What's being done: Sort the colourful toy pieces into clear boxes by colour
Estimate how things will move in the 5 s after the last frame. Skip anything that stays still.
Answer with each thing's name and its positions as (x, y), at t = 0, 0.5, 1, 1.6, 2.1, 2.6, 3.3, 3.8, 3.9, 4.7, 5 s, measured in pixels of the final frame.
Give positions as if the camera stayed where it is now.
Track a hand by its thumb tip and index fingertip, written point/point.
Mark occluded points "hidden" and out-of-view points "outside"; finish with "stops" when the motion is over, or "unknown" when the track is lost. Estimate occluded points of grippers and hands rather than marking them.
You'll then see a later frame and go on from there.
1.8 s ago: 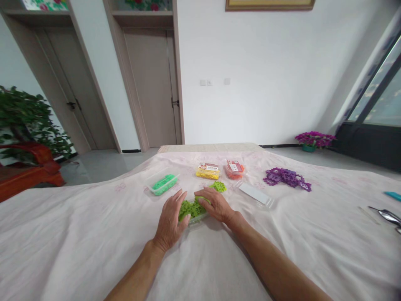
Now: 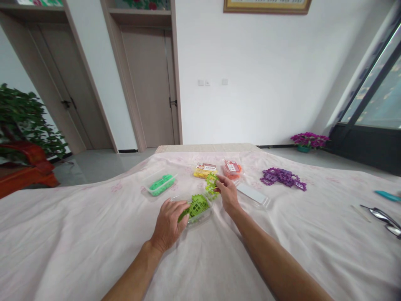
bunch of lime green toy pieces: (211, 184) (199, 201) hidden hidden hidden hidden hidden hidden hidden hidden hidden
lime green toy piece: hidden hidden (214, 189) (213, 190) (209, 186) (188, 194) (192, 194) hidden hidden hidden hidden
left hand: (188, 215)/(192, 207) (187, 216)/(193, 205) (188, 216)/(193, 212) (187, 216)/(192, 212) (187, 215)/(192, 210) (186, 214)/(189, 198) (188, 214)/(192, 206) (180, 210)/(182, 199) (178, 210)/(181, 197) (187, 211)/(188, 209) (188, 213)/(190, 202)
right hand: (216, 182)/(214, 177) (200, 198)/(197, 196) (208, 189)/(205, 187) (217, 193)/(217, 190) (213, 179)/(214, 182) (209, 185)/(207, 182) (203, 189)/(199, 184) (196, 199)/(189, 200) (198, 202)/(190, 204) (221, 188)/(214, 183) (216, 195)/(216, 186)

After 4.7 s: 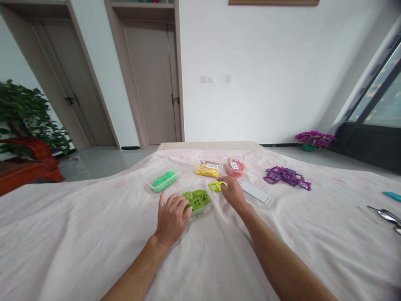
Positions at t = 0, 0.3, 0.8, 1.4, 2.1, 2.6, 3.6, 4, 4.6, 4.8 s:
clear box of lime green pieces: (198, 206) (199, 204) (198, 204) (197, 204) (198, 203) (197, 204) (190, 207) stops
lime green toy piece: (216, 186) (216, 187) (217, 183) (200, 194) hidden hidden hidden hidden hidden hidden
lime green toy piece: hidden hidden hidden (213, 189) (212, 187) (209, 178) (197, 193) (194, 194) (196, 191) (196, 191)
left hand: (190, 208)/(191, 206) (191, 210)/(193, 199) (191, 208)/(194, 198) (192, 213)/(195, 198) (194, 211)/(198, 203) (191, 211)/(195, 197) (181, 203)/(184, 193) (177, 199)/(183, 198) (186, 205)/(190, 197) (186, 206)/(191, 199)
right hand: (224, 186)/(217, 181) (218, 192)/(219, 184) (222, 180)/(221, 176) (206, 188)/(201, 186) (215, 193)/(214, 190) (212, 184)/(210, 184) (196, 201)/(194, 197) (198, 190)/(197, 191) (195, 201)/(189, 204) (196, 201)/(189, 204)

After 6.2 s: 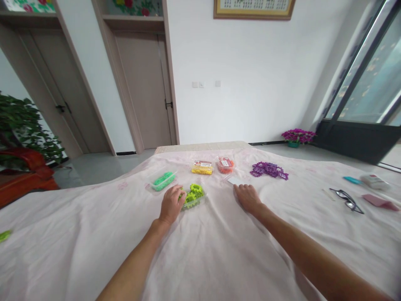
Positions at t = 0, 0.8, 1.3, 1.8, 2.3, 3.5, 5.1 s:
clear lid with label: (236, 181) (237, 181) (236, 180) (235, 179) (205, 182) (191, 192) (190, 197)
left hand: (184, 194)/(186, 195) (182, 185)/(183, 184) (188, 195)/(193, 195) (185, 193)/(191, 187) (180, 189)/(183, 183) (178, 195)/(176, 194) (177, 191)/(177, 198)
right hand: (240, 192)/(237, 189) (242, 193)/(238, 189) (242, 193)/(238, 189) (242, 191)/(236, 185) (214, 171)/(213, 171) (196, 181)/(198, 185) (203, 185)/(204, 193)

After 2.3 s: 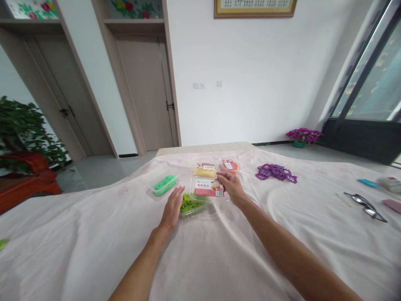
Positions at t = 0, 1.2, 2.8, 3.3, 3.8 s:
clear lid with label: (209, 187) (193, 198) (192, 203) stops
left hand: (181, 195)/(185, 188) (179, 201)/(178, 200) (179, 197)/(178, 204) (177, 203)/(173, 215) (177, 203)/(171, 214)
right hand: (217, 175)/(217, 174) (199, 186)/(201, 190) (205, 190)/(207, 199) stops

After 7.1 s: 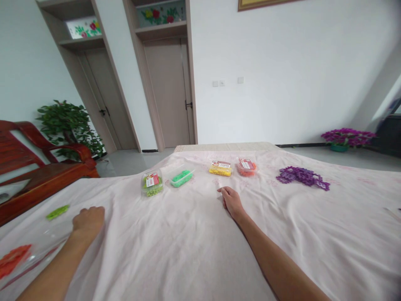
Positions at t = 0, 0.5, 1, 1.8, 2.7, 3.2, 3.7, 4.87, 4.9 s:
empty clear plastic box: (55, 242) (145, 233) (204, 218) (211, 212) (200, 210) (207, 208) (210, 205) stops
clear lid with label: hidden (147, 217) (203, 204) (205, 201) (198, 201) (255, 158) (352, 176) (285, 170) (283, 171)
pile of purple toy pieces: (302, 176) (302, 176) (302, 176) (302, 176) (302, 176) (302, 176) (302, 176) (293, 182) (292, 183)
left hand: (96, 215)/(100, 219) (188, 223)/(190, 228) (236, 238)/(235, 241) (193, 191)/(197, 186) (190, 196)/(191, 193) (189, 197)/(189, 192) (193, 194)/(192, 193) stops
right hand: (222, 190)/(218, 192) (222, 190)/(218, 192) (223, 190)/(219, 191) (220, 194)/(221, 192) (207, 219)/(203, 203) (260, 163)/(257, 165) (361, 179)/(360, 179) (296, 176)/(291, 175) (296, 176)/(291, 175)

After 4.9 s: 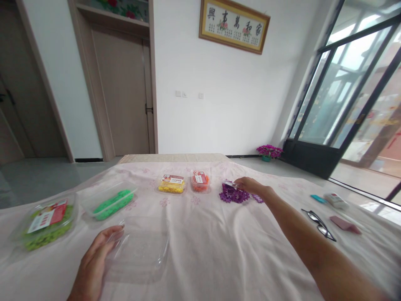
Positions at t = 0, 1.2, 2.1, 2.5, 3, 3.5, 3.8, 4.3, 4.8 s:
empty clear plastic box: (139, 249) (140, 251) (140, 251) (141, 250) (137, 249) (133, 241) (135, 240) stops
clear lid with label: (230, 183) (253, 181) (239, 190) (244, 209) (222, 200) (214, 209) (224, 261) (203, 213) (233, 201)
pile of purple toy pieces: (237, 194) (230, 205) (230, 205) (216, 219) (201, 226) (195, 229) (193, 228) (185, 208) (188, 208)
left hand: (117, 237)/(119, 229) (117, 235)/(120, 227) (116, 236)/(122, 226) (117, 234)/(122, 227) (111, 238)/(116, 227) (106, 236)/(109, 226) (109, 233)/(112, 224) (110, 232)/(114, 222) (111, 231)/(115, 221)
right hand: (239, 188)/(236, 186) (256, 183)/(254, 179) (248, 191)/(241, 187) (250, 209)/(241, 202) (227, 201)/(223, 192) (227, 208)/(220, 204) (238, 246)/(227, 246) (216, 211)/(207, 207) (238, 199)/(240, 193)

